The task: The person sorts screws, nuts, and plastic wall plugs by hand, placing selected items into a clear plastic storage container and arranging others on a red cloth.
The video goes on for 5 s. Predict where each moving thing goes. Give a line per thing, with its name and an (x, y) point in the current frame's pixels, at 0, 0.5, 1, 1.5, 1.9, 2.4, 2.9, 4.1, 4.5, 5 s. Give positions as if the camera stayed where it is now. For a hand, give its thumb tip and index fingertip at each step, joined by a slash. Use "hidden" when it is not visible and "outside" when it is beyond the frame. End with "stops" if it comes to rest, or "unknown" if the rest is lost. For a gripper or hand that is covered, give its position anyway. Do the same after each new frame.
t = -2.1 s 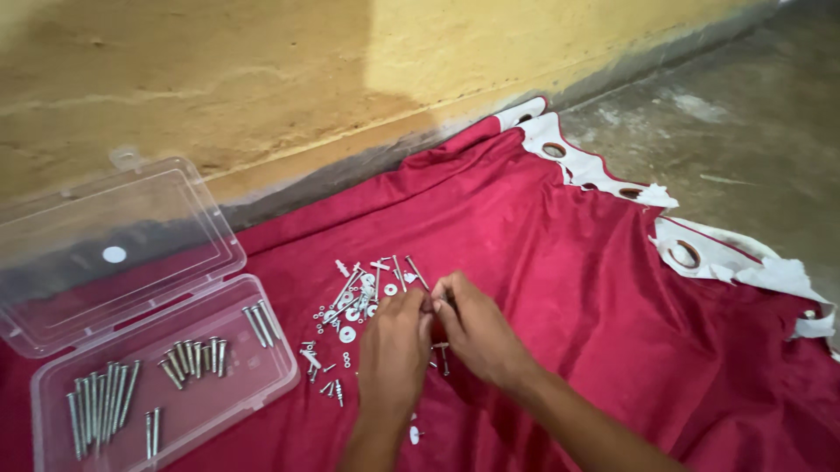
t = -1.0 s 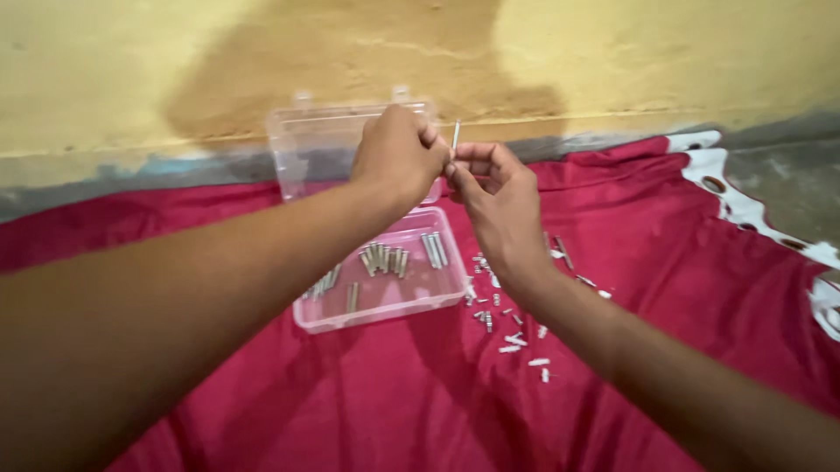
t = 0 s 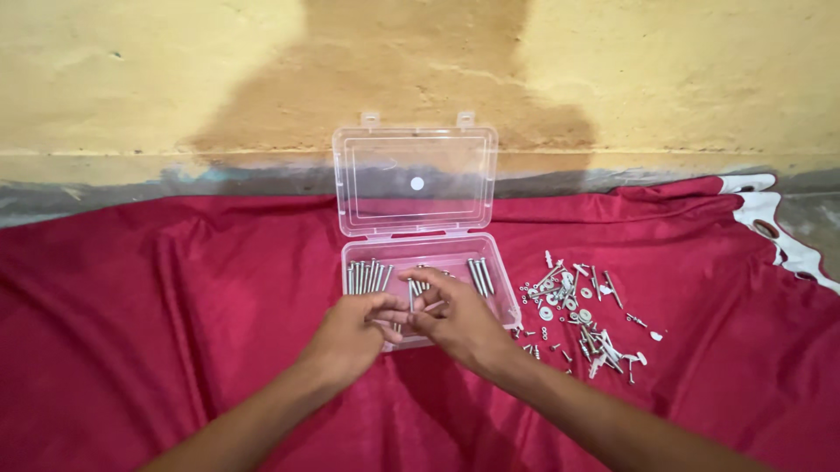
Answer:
long silver screw: (411, 298) (424, 296) (416, 303) (407, 308) (405, 305) (405, 313) (404, 314) (414, 311) stops
left hand: (380, 334)/(410, 311) (363, 335)/(387, 306) (380, 327)/(397, 309) (386, 319)/(393, 307) (379, 324)/(390, 328) (379, 326)/(392, 327) (384, 315)/(380, 314) (537, 284)/(543, 278) (598, 306)/(596, 310) (615, 362)/(626, 346)
right hand: (407, 323)/(396, 276) (427, 317)/(419, 280) (415, 321)/(411, 297) (417, 313)/(418, 311) (412, 322)/(404, 289) (415, 320)/(414, 306) (413, 314)/(405, 302) (549, 276)/(535, 266) (606, 306)/(590, 293) (625, 342)/(614, 328)

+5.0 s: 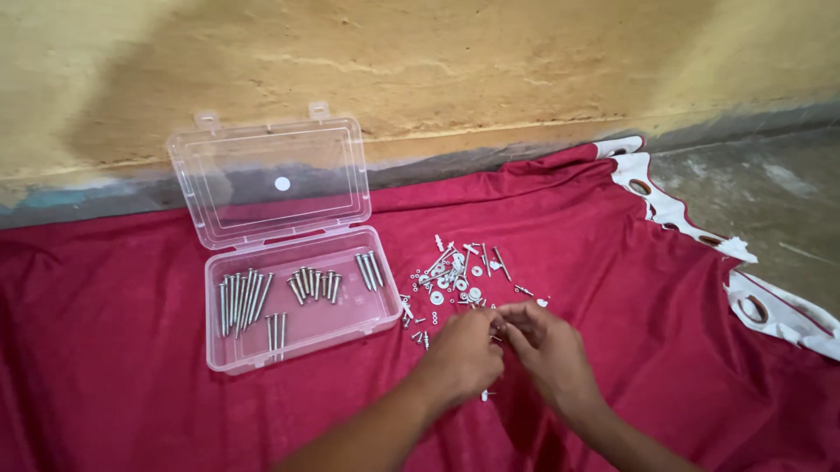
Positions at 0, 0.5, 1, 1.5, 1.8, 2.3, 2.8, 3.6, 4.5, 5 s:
short silver bolt: hidden hidden hidden (490, 321) (488, 315) (487, 324) (467, 315) (458, 281) (371, 234) (328, 245)
left hand: (489, 350)/(503, 332) (504, 379)/(491, 325) (510, 378)/(476, 319) (496, 350)/(487, 319) (503, 336)/(495, 322) (494, 337)/(491, 336) (467, 332)/(476, 330) (457, 301)/(468, 297) (374, 243)/(363, 220) (330, 261)/(319, 233)
right hand: (505, 327)/(496, 314) (512, 341)/(504, 326) (502, 338)/(502, 322) (495, 332)/(497, 323) (492, 328)/(489, 315) (489, 336)/(479, 329) (471, 322)/(469, 313) (462, 285)/(459, 284) (377, 239)/(374, 228) (332, 251)/(330, 242)

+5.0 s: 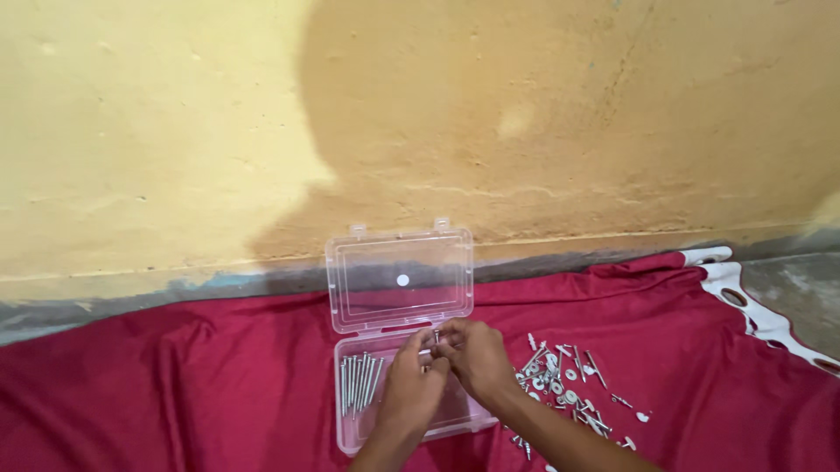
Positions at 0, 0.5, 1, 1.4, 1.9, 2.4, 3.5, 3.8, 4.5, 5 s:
short silver bolt: (437, 341) (431, 362) (437, 367) (429, 372) (426, 375) hidden hidden hidden (448, 382) (448, 382)
left hand: (442, 358)/(430, 329) (434, 374)/(429, 353) (431, 377)/(423, 359) (425, 380)/(429, 370) (425, 380)/(416, 363) (429, 381)/(422, 363) (435, 385)/(427, 364) (444, 373)/(430, 348) (517, 357)/(499, 331) (574, 376)/(556, 346)
right hand: (440, 346)/(437, 337) (437, 373)/(431, 355) (436, 382)/(437, 359) (427, 382)/(430, 371) (420, 389)/(420, 371) (434, 392)/(420, 367) (444, 362)/(424, 367) (443, 369)/(433, 349) (505, 357)/(498, 329) (558, 370)/(552, 349)

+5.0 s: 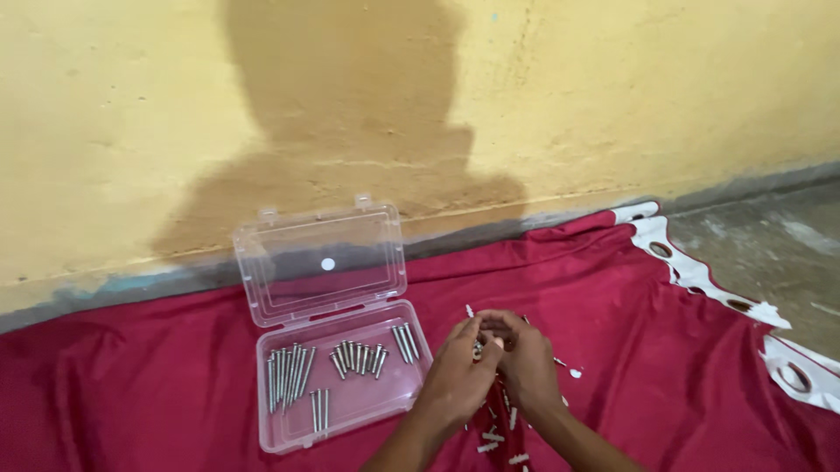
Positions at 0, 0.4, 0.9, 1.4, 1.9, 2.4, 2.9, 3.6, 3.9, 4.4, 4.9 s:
short silver bolt: hidden hidden hidden hidden hidden hidden (511, 393) (483, 345) (455, 323) (406, 304) (377, 329)
left hand: (495, 342)/(480, 314) (523, 368)/(517, 356) (546, 376)/(518, 359) (546, 397)/(504, 371) (536, 401)/(509, 370) (519, 402)/(512, 383) (516, 399)/(496, 375) (488, 357)/(474, 331) (464, 341)/(446, 317) (416, 319)/(398, 294) (385, 345)/(365, 313)
right hand: (485, 337)/(479, 317) (512, 373)/(505, 347) (537, 371)/(519, 355) (533, 380)/(513, 369) (530, 389)/(513, 375) (528, 405)/(508, 377) (524, 401)/(519, 388) (491, 356)/(489, 343) (467, 335)/(461, 322) (413, 309)/(413, 301) (392, 336)/(383, 306)

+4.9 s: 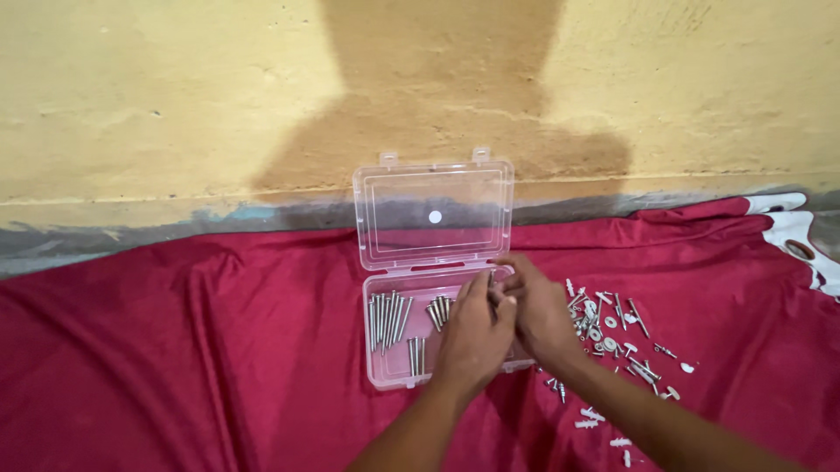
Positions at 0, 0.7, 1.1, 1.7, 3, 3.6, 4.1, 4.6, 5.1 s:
short silver bolt: (492, 282) (460, 311) (459, 307) (461, 312) (459, 311) (467, 312) (474, 312) stops
left hand: (506, 297)/(482, 265) (465, 327)/(447, 291) (453, 309)/(452, 298) (449, 310)/(455, 325) (447, 308)/(456, 315) (476, 303)/(468, 280) (561, 271)/(547, 247) (625, 297)/(600, 262) (633, 319)/(611, 290)
right hand: (505, 292)/(497, 261) (471, 333)/(460, 292) (456, 330)/(452, 290) (461, 332)/(455, 295) (461, 332)/(456, 294) (478, 303)/(468, 280) (554, 272)/(548, 246) (608, 288)/(604, 262) (615, 304)/(611, 280)

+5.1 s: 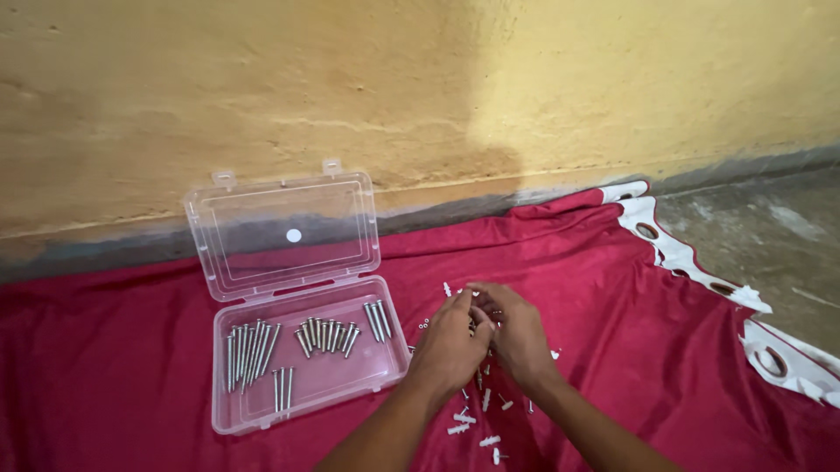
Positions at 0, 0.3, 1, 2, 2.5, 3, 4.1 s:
thin silver screw: hidden hidden hidden hidden (450, 324) (457, 332) (395, 284)
left hand: (485, 324)/(469, 297) (478, 332)/(451, 298) (467, 330)/(452, 313) (471, 354)/(461, 337) (461, 354)/(462, 335) (460, 366)/(459, 332) (381, 311)/(386, 286)
right hand: (474, 311)/(469, 286) (470, 330)/(462, 302) (463, 312)/(447, 317) (463, 331)/(463, 333) (461, 338)/(464, 338) (466, 350)/(472, 348) (394, 305)/(391, 300)

